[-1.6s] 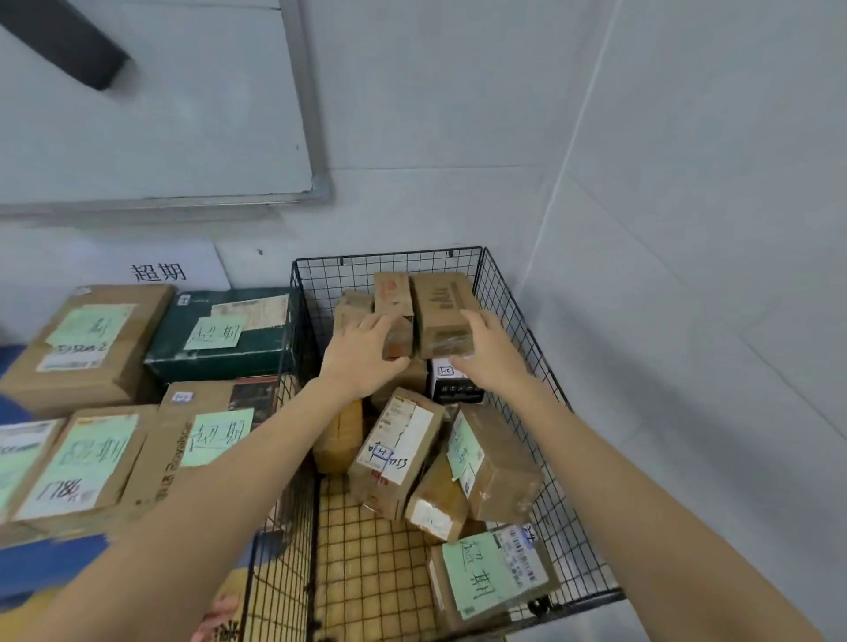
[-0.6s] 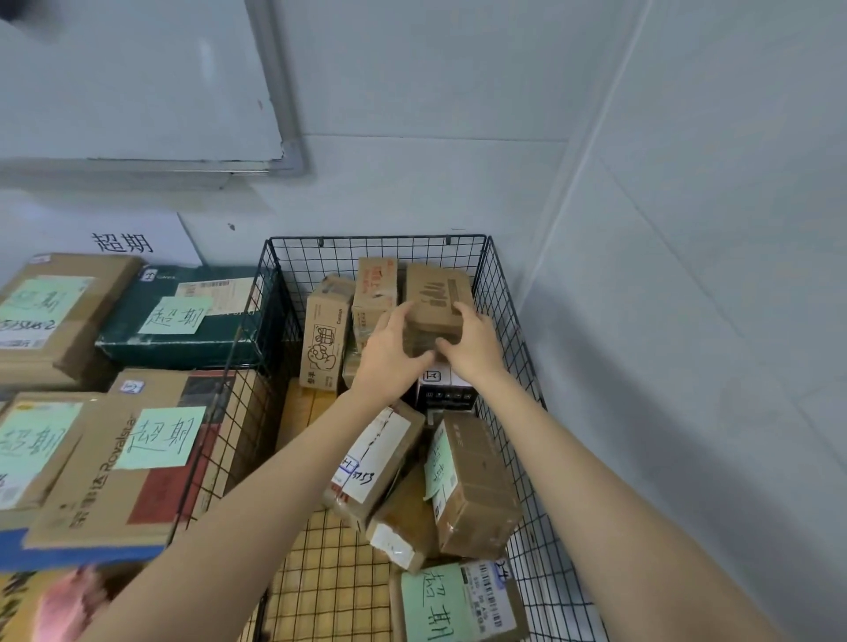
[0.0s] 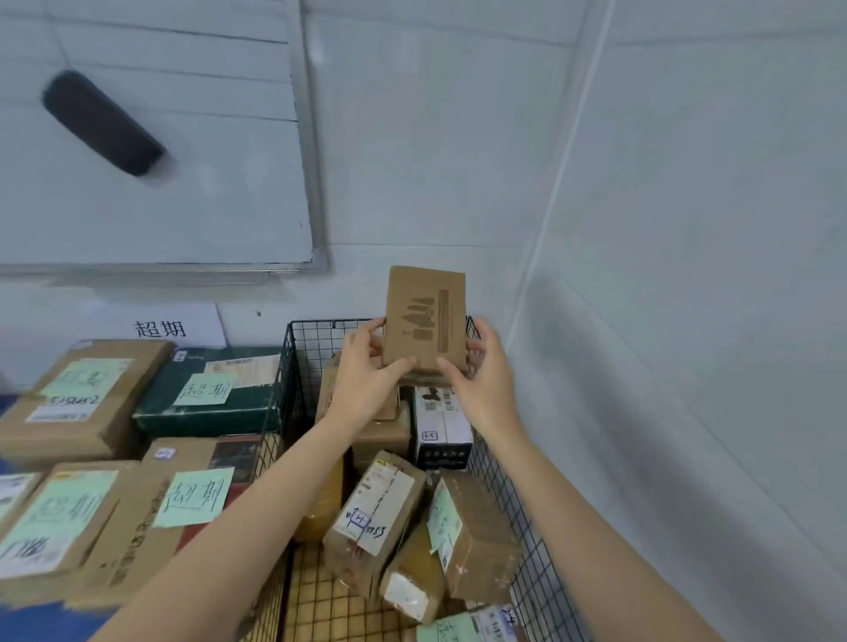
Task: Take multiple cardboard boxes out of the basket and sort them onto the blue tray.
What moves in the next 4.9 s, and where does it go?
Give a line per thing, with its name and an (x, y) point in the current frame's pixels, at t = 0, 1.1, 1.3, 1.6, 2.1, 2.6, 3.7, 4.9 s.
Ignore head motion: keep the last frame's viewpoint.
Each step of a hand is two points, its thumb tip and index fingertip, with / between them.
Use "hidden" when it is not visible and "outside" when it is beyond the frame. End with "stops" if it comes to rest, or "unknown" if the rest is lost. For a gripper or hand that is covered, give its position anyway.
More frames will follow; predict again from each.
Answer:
brown cardboard box with green note and 2-4 sticker: (426, 324) (384, 279) (379, 280) (369, 284) (333, 298) (320, 303) (354, 364) outside
left hand: (415, 356)/(389, 317) (373, 337)/(329, 269) (370, 338)/(325, 263) (366, 343)/(319, 265) (332, 349)/(284, 279) (296, 377)/(250, 305) (308, 396)/(247, 304) outside
right hand: (437, 360)/(470, 317) (399, 341)/(445, 282) (391, 345)/(431, 270) (378, 348)/(426, 276) (367, 369)/(395, 301) (363, 348)/(416, 246) (386, 458)/(460, 299) outside

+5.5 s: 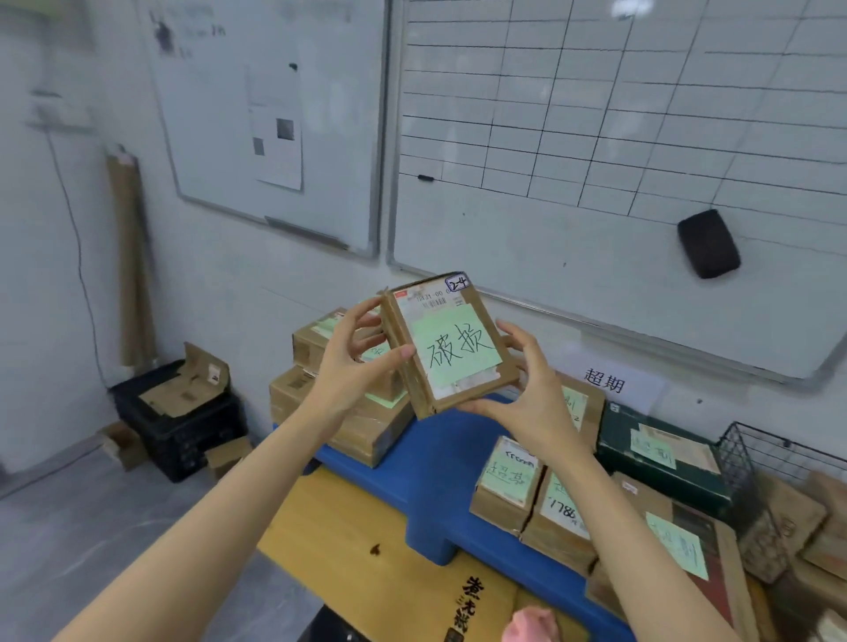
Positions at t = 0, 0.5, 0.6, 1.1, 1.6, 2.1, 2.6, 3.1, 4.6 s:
brown cardboard box with green note and 2-4 sticker: (447, 343) (381, 281) (376, 274) (370, 300) (366, 345) (340, 387) stops
left hand: (416, 349)/(385, 295) (359, 297)/(348, 258) (357, 287)/(344, 248) (347, 306)/(346, 281) (322, 336)/(338, 314) (302, 370)/(317, 345) (301, 369)/(316, 345) (296, 362)/(312, 342) (305, 363)/(323, 347)
right hand: (453, 404)/(492, 321) (381, 329)/(403, 272) (375, 319)/(396, 267) (359, 334)/(382, 292) (344, 373)/(383, 343) (314, 407)/(358, 386) (317, 405)/(358, 380) stops

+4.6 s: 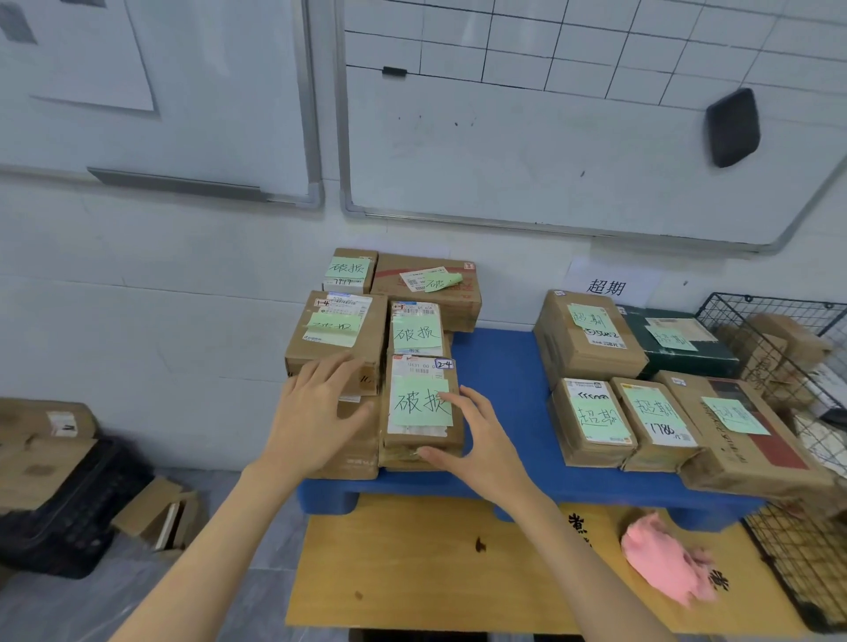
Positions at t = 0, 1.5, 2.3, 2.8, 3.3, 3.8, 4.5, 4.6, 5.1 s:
left hand: (370, 401)/(363, 362) outside outside outside outside outside outside outside outside
right hand: (419, 444)/(442, 388) outside outside outside outside outside outside outside outside

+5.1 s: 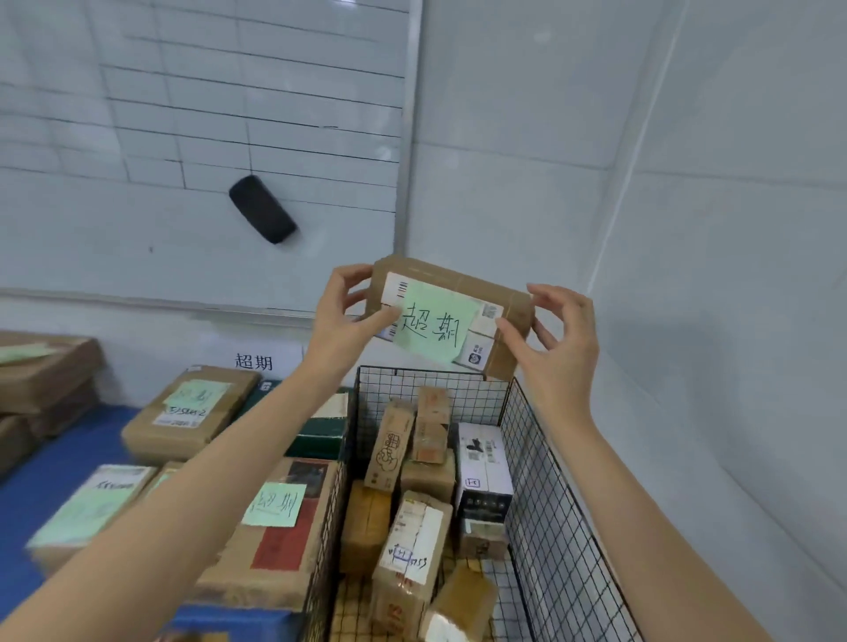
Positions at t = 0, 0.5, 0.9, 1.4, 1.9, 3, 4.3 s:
long taped cardboard box with green 超期 note: (447, 318) (327, 327) (232, 361) (164, 358) (135, 326) (272, 375) (302, 374)
left hand: (396, 310)/(375, 273) (259, 340)/(219, 284) (136, 393)/(93, 349) (69, 383)/(44, 348) (66, 340)/(56, 313) (242, 368)/(226, 344) (281, 379)/(276, 356)
right hand: (501, 322)/(528, 289) (386, 312)/(413, 275) (292, 329)/(324, 298) (212, 328)/(259, 312) (165, 323)/(205, 297) (303, 370)/(336, 339) (324, 397)/(354, 366)

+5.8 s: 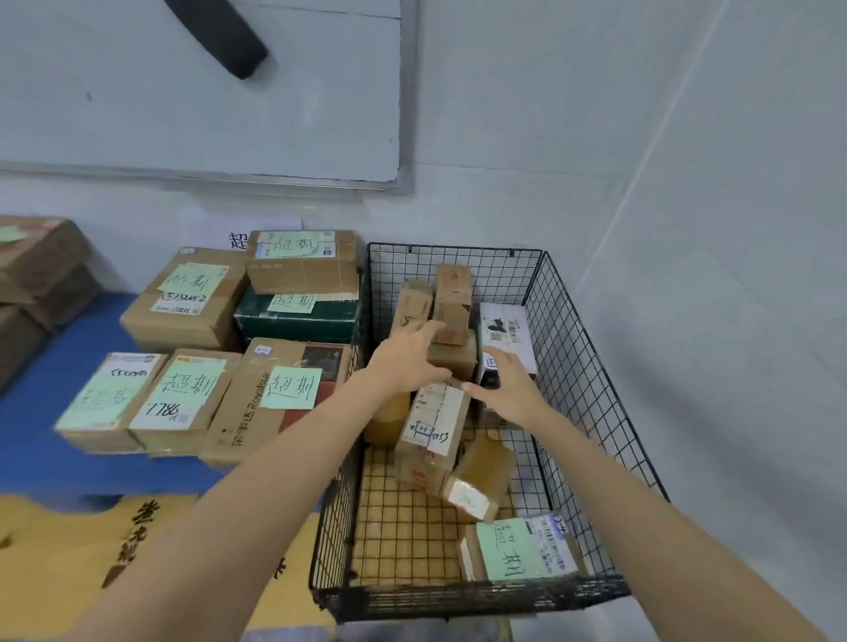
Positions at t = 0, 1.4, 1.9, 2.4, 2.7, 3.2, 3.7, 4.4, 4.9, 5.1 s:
cardboard box with white label, red print and green 破损 note: (433, 434) (446, 404) (470, 339) (478, 224) (484, 190) (476, 158) (306, 164) outside outside outside
left hand: (450, 372)/(443, 322) (435, 424)/(433, 366) (453, 382)/(446, 305) (476, 294)/(433, 192) (476, 261)/(432, 166) (452, 223)/(417, 151) (304, 246)/(235, 166) outside outside outside
right hand: (462, 384)/(481, 345) (448, 425)/(471, 365) (473, 364)/(502, 294) (473, 269)/(500, 189) (470, 249)/(489, 165) (502, 207)/(520, 155) (361, 210)/(364, 149) outside outside outside

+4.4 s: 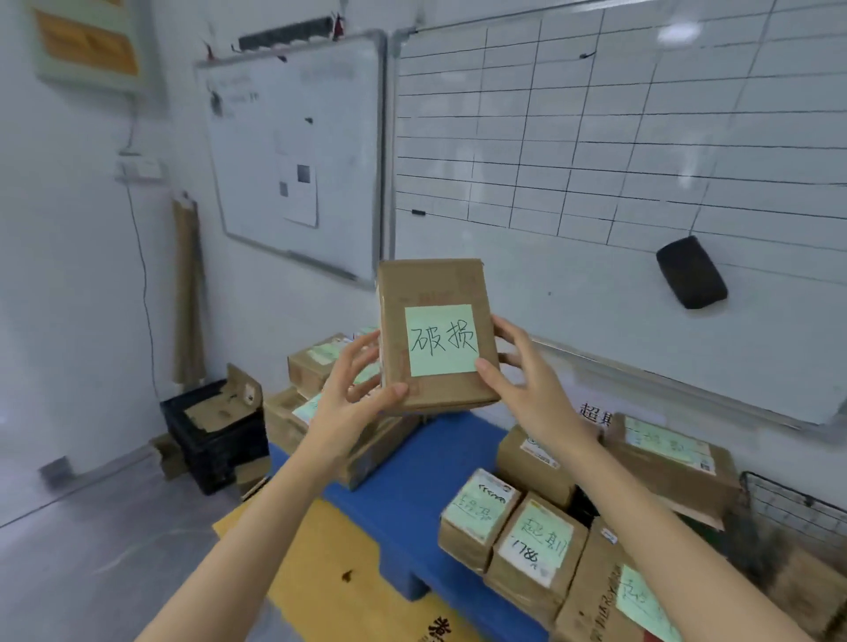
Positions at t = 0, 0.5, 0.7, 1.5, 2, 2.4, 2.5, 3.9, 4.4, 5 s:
cardboard box with white label, red print and green 破损 note: (438, 335) (281, 306) (259, 299) (270, 255) (313, 271) (337, 285) (341, 287) (328, 292) hidden hidden
left hand: (409, 386)/(385, 335) (262, 344)/(256, 310) (243, 330)/(235, 303) (261, 280)/(270, 264) (305, 284)/(315, 270) (315, 297)/(323, 279) (315, 298)/(323, 281) (422, 357)/(465, 333) (635, 559)/(687, 481) outside
right hand: (476, 359)/(487, 314) (319, 331)/(339, 293) (297, 319)/(314, 286) (302, 280)/(325, 265) (356, 298)/(377, 293) (376, 308)/(395, 310) (379, 309)/(400, 312) (485, 401)/(531, 382) outside outside

